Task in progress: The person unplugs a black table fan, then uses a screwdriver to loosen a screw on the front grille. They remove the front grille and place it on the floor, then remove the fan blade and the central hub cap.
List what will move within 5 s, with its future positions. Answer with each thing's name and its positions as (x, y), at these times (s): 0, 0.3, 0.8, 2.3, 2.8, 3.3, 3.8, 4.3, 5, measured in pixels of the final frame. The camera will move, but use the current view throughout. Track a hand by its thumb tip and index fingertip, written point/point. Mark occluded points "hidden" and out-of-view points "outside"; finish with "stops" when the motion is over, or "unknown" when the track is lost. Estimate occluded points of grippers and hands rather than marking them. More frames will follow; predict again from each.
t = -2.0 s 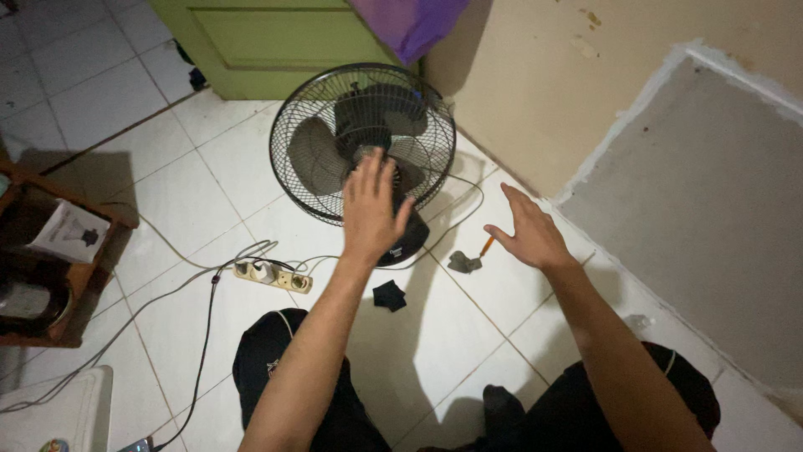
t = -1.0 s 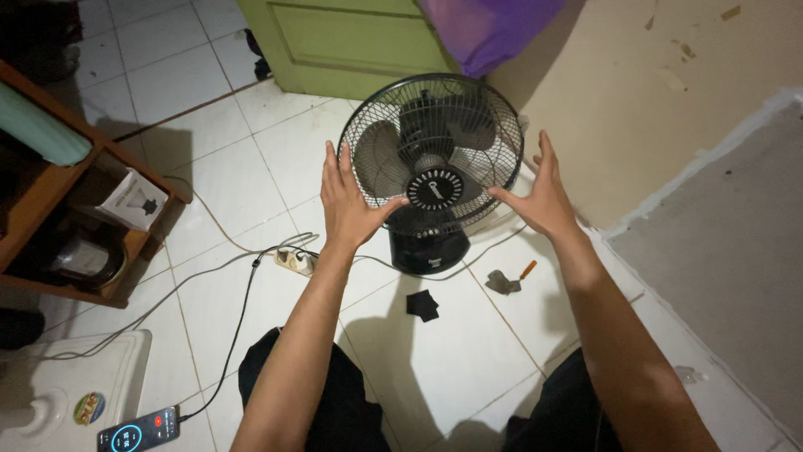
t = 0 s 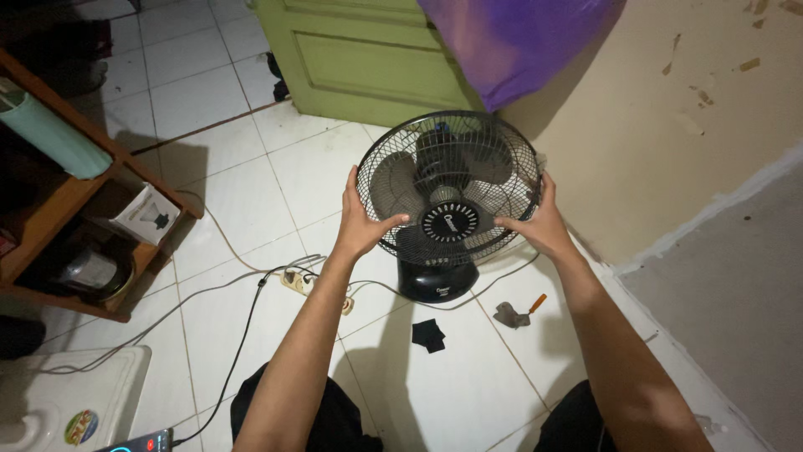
black table fan: (448, 201) (452, 200) (484, 201) (513, 202) (510, 201) (514, 200) (523, 205) stops
cream power strip: (302, 284) (302, 284) (302, 284) (302, 284) (302, 284) (302, 284) (302, 284) (300, 298) (323, 286)
left hand: (409, 221)/(350, 165) (415, 220)/(355, 164) (446, 218)/(391, 161) (473, 214)/(428, 160) (468, 219)/(422, 165) (449, 228)/(415, 181) (354, 266)/(336, 246) (342, 320)/(340, 305) (361, 287)/(360, 286)
right hand: (495, 221)/(544, 170) (501, 221)/(549, 170) (535, 223)/(587, 175) (564, 233)/(625, 193) (565, 237)/(627, 194) (576, 229)/(632, 199) (455, 261)/(461, 231) (405, 288)/(408, 262) (385, 293)/(387, 284)

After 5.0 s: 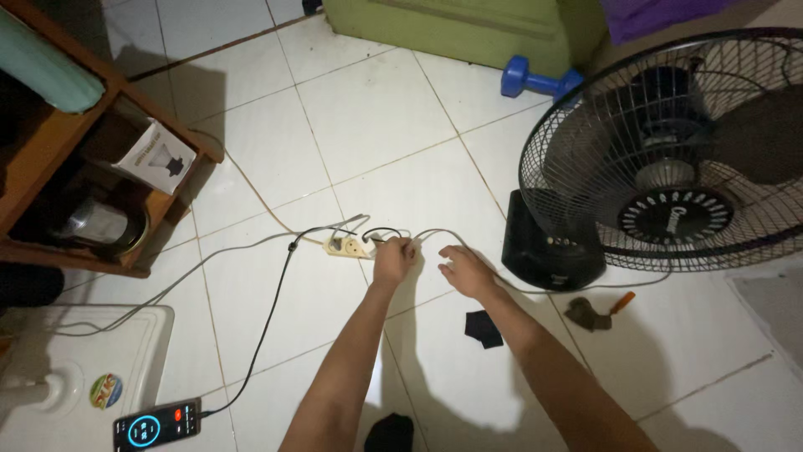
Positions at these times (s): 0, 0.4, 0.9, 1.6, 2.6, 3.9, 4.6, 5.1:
grey power plug with cord: (388, 287) (388, 287) (413, 232) (414, 217) (437, 228) (530, 253) outside hidden
cream power strip: (366, 249) (379, 243) (377, 242) (378, 236) (350, 253) (315, 299) stops
left hand: (410, 253)/(408, 252) (400, 266)/(402, 239) (409, 268)/(403, 239) (412, 259)/(409, 233) (390, 262)/(394, 246) (479, 233)/(472, 201) (487, 270)/(483, 265) (485, 289)/(483, 281)
right hand: (441, 266)/(443, 255) (422, 250)/(428, 239) (416, 235)/(418, 230) (416, 217)/(420, 217) (446, 224)/(446, 221) (503, 219)/(484, 203) outside outside

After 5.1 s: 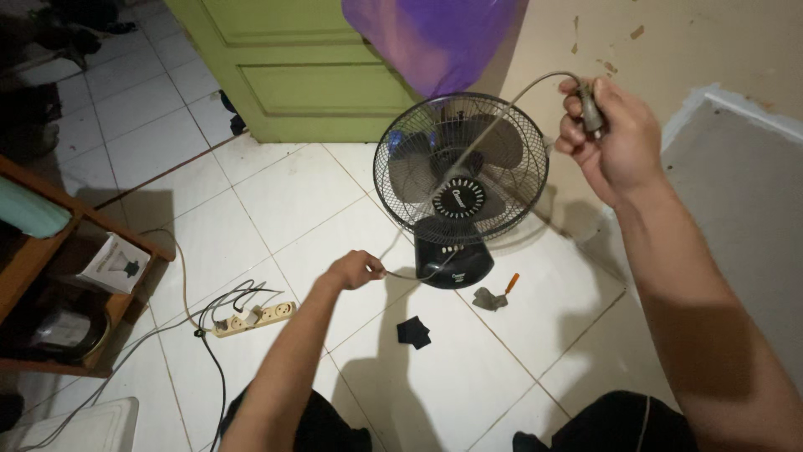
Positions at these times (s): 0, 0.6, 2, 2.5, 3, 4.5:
grey power plug with cord: (590, 110) (600, 44) (535, 244) hidden hidden hidden
left hand: (382, 274)/(382, 271) (322, 164)/(323, 167) (372, 162)/(378, 167) (376, 283)/(372, 284) (396, 283)/(391, 281) (468, 312)/(473, 300)
right hand: (599, 81)/(567, 88) (593, 36)/(582, 44) (530, 242)/(531, 239) (527, 276)/(513, 260) (552, 286)/(559, 290) (515, 293)/(509, 285)

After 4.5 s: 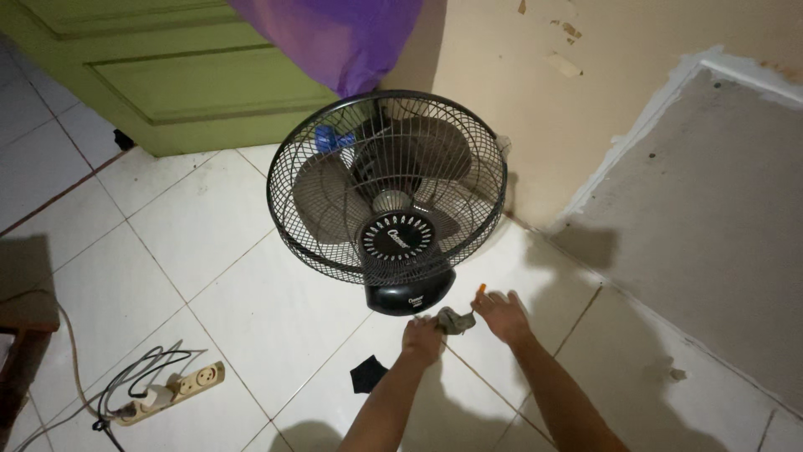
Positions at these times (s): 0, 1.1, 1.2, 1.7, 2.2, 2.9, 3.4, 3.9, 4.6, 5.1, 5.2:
black table fan: (390, 201) (390, 201) (390, 201) (403, 223) (389, 245) (381, 266) (370, 266) (365, 267) (363, 300) stops
orange-handled screwdriver: (479, 294) (532, 178) (535, 171) (523, 155) (505, 181) (504, 205) (492, 215) (487, 216) (464, 207) (424, 230) (425, 224)
left hand: (435, 344)/(440, 327) (422, 261)/(421, 237) (379, 232)/(366, 206) (300, 199)/(292, 190) (273, 215)/(263, 204) (251, 234)/(255, 221) (236, 234)/(244, 222) (233, 230)/(241, 220) (402, 283)/(373, 250) (372, 274)/(363, 254) (366, 272)/(360, 251)
right hand: (485, 313)/(477, 304) (529, 195)/(529, 188) (533, 186)/(533, 179) (522, 162)/(527, 162) (504, 199)/(505, 194) (501, 223)/(504, 217) (493, 236)/(491, 229) (487, 234)/(488, 232) (463, 234)/(465, 212) (492, 232)/(475, 209) (509, 225)/(494, 204)

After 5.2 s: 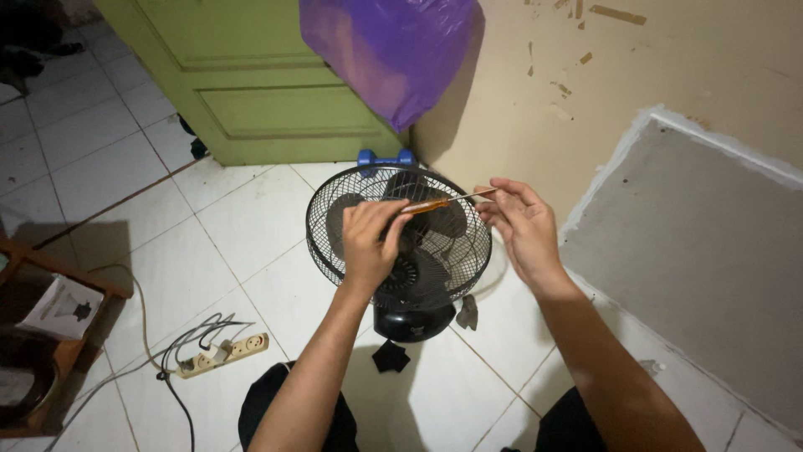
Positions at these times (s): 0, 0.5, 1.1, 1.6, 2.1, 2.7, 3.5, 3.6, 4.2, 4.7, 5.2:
orange-handled screwdriver: (445, 202) (459, 172) (460, 166) (454, 171) stops
left hand: (408, 216)/(405, 202) (444, 157)/(441, 137) (449, 145)/(451, 123) (446, 153)/(448, 134) (453, 156)/(457, 139) (451, 154)/(455, 141) (452, 154)/(454, 139) (452, 154)/(454, 141) (457, 155)/(455, 141) (461, 156)/(452, 151) (462, 155)/(445, 155)
right hand: (502, 194)/(493, 183) (491, 204)/(487, 197) (477, 223)/(480, 208) (476, 229)/(475, 216) (479, 227)/(477, 214) (477, 226)/(476, 215) (477, 226)/(476, 215) (477, 226)/(476, 215) (477, 221)/(474, 216) stops

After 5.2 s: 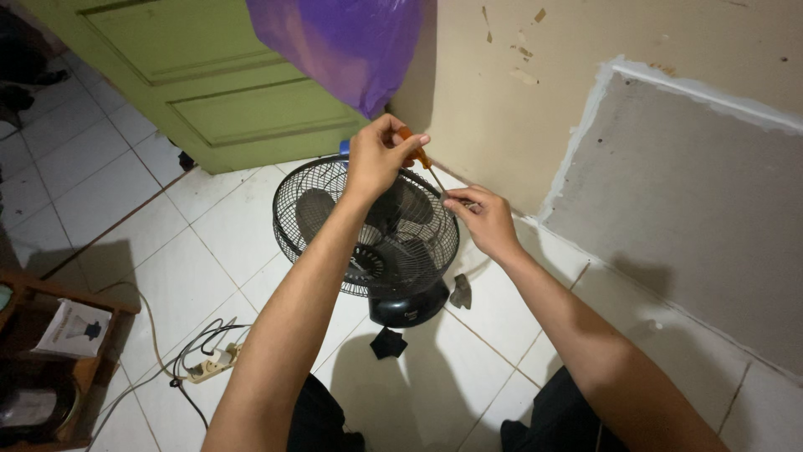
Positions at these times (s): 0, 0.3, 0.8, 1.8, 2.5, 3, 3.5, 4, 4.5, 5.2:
left hand: (424, 137)/(409, 138) (425, 135)/(404, 135) (409, 132)/(416, 119) (411, 128)/(425, 118) (419, 130)/(417, 126) (419, 131)/(401, 142) (425, 130)/(431, 119) (423, 125)/(410, 134) (421, 128)/(430, 120) (424, 136)/(433, 116)

